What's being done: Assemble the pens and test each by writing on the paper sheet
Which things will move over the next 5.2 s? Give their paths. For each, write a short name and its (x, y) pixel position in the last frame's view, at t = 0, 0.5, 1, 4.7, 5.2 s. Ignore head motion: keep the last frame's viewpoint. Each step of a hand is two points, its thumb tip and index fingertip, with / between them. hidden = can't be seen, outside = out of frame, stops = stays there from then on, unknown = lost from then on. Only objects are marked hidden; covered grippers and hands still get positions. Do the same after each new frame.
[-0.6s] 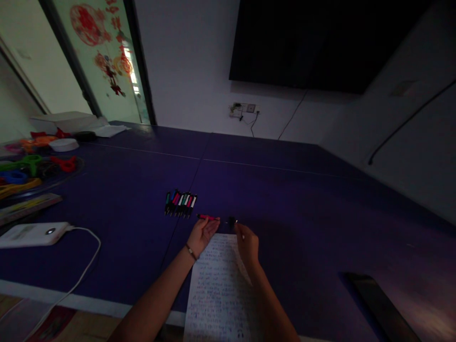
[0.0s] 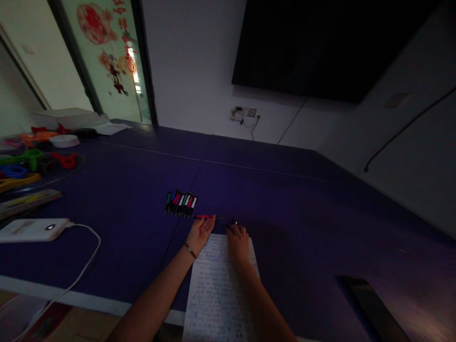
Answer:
right hand: (230, 234)/(225, 229) (237, 232)/(231, 225) (239, 233)/(233, 225) unknown

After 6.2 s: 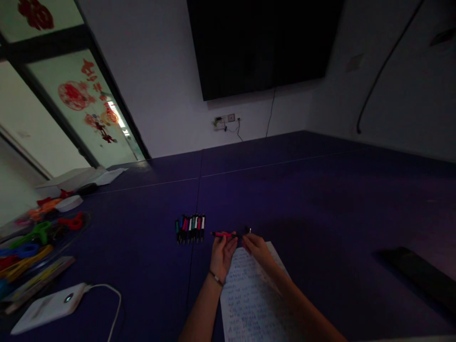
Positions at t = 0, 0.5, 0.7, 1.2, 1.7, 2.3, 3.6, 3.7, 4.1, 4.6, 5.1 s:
black pen grip with metal tip: (247, 230) (247, 230) (247, 230) (248, 230) (241, 232) (239, 234) (240, 235) stops
thin pen refill: (239, 236) (237, 236) (238, 236) (232, 232) (229, 233) hidden hidden hidden hidden hidden hidden
left hand: (226, 236)/(226, 234) (227, 236)/(226, 235) (226, 237)/(225, 236) (219, 237)/(218, 235) (218, 237)/(217, 235) (222, 236)/(222, 236) (226, 237)/(224, 236) stops
right hand: (243, 237)/(244, 247) (242, 239)/(243, 246) (246, 236)/(244, 243) (245, 239)/(239, 234) (250, 234)/(246, 234) (250, 233)/(245, 228) (247, 236)/(246, 245) (246, 237)/(245, 243) (244, 239)/(245, 242) (247, 235)/(247, 247) (245, 237)/(248, 248)

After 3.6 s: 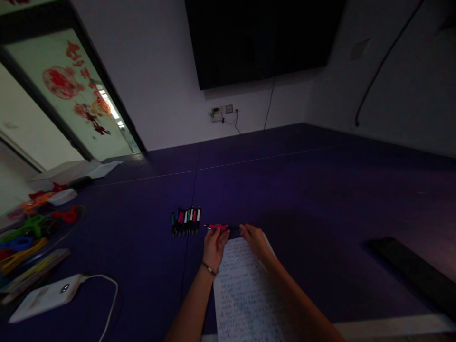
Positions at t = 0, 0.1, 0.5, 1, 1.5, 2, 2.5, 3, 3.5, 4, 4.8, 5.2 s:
pink pen barrel: (217, 227) (217, 227) (216, 227) (218, 227) (218, 228) (218, 228) (216, 226) (223, 229) (226, 232) (226, 231) (227, 233) (230, 234)
black pen grip with metal tip: (234, 227) (235, 228) (231, 227) (235, 229) (234, 229) (233, 231) (228, 235) (227, 249) (230, 252) (230, 252) (233, 249) (236, 251)
left hand: (220, 228)/(219, 228) (220, 228)/(219, 228) (219, 229)/(218, 230) (222, 230)/(220, 230) (222, 229)/(220, 230) (221, 229)/(221, 229) (219, 228)/(220, 229) (226, 232)/(222, 227) (230, 236)/(223, 219) (229, 234)/(224, 221) stops
right hand: (241, 227)/(239, 236) (240, 228)/(239, 234) (237, 230)/(239, 233) (241, 227)/(241, 238) (239, 228)/(241, 239) (237, 230)/(241, 243) (229, 240)/(235, 251) (233, 232)/(223, 237) (239, 230)/(228, 233) (234, 232)/(228, 232) (238, 229)/(228, 230) (235, 233)/(229, 230)

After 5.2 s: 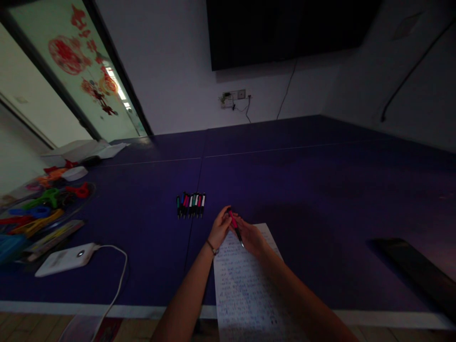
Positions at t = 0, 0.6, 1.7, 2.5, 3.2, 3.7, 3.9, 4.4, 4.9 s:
pink pen barrel: (234, 220) (234, 217) (262, 218) (272, 243) (263, 237) (263, 237) (274, 237) (268, 238) (269, 248)
black pen grip with metal tip: (239, 237) (238, 235) (258, 249) hidden hidden hidden hidden hidden hidden
left hand: (232, 219)/(230, 206) (231, 218)/(225, 204) (230, 275)/(233, 260) (252, 288)/(249, 266) stops
right hand: (239, 220)/(233, 216) (237, 226)/(234, 214) (256, 221)/(252, 213) (245, 241)/(251, 248) (246, 242)/(250, 250) (246, 242)/(250, 249) (249, 236)/(256, 247) (247, 238)/(253, 248) (246, 239)/(251, 248)

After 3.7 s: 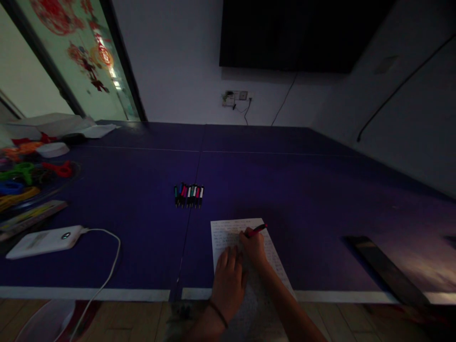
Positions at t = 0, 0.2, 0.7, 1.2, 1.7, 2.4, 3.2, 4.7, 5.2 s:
pink pen barrel: (259, 229) (269, 229) (263, 230) (263, 239) (261, 233) stops

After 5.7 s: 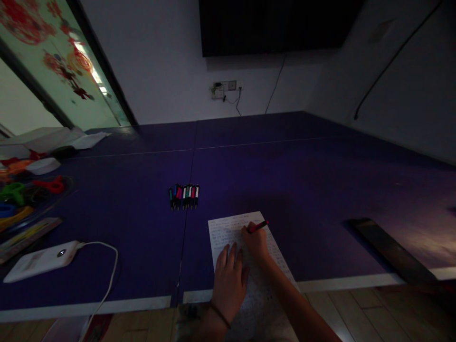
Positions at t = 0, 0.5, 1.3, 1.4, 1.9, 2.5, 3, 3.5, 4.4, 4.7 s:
pink pen barrel: (259, 226) (259, 224) (242, 199) (244, 198) (236, 201) (235, 203) (235, 202) (258, 192) (278, 187) (280, 187)
left hand: (245, 269)/(243, 251) (245, 268)/(243, 251) (229, 231)/(230, 223) (225, 209)/(226, 203) (234, 204)/(229, 192) (237, 209)/(232, 194) (238, 206)/(232, 192) (239, 209)/(238, 200) stops
right hand: (245, 228)/(248, 234) (245, 229)/(249, 235) (242, 206)/(241, 200) (245, 202)/(242, 199) (248, 200)/(237, 200) (248, 201)/(233, 203) (238, 211)/(235, 203) (261, 195)/(261, 195) (282, 194)/(278, 193) (281, 195)/(277, 192)

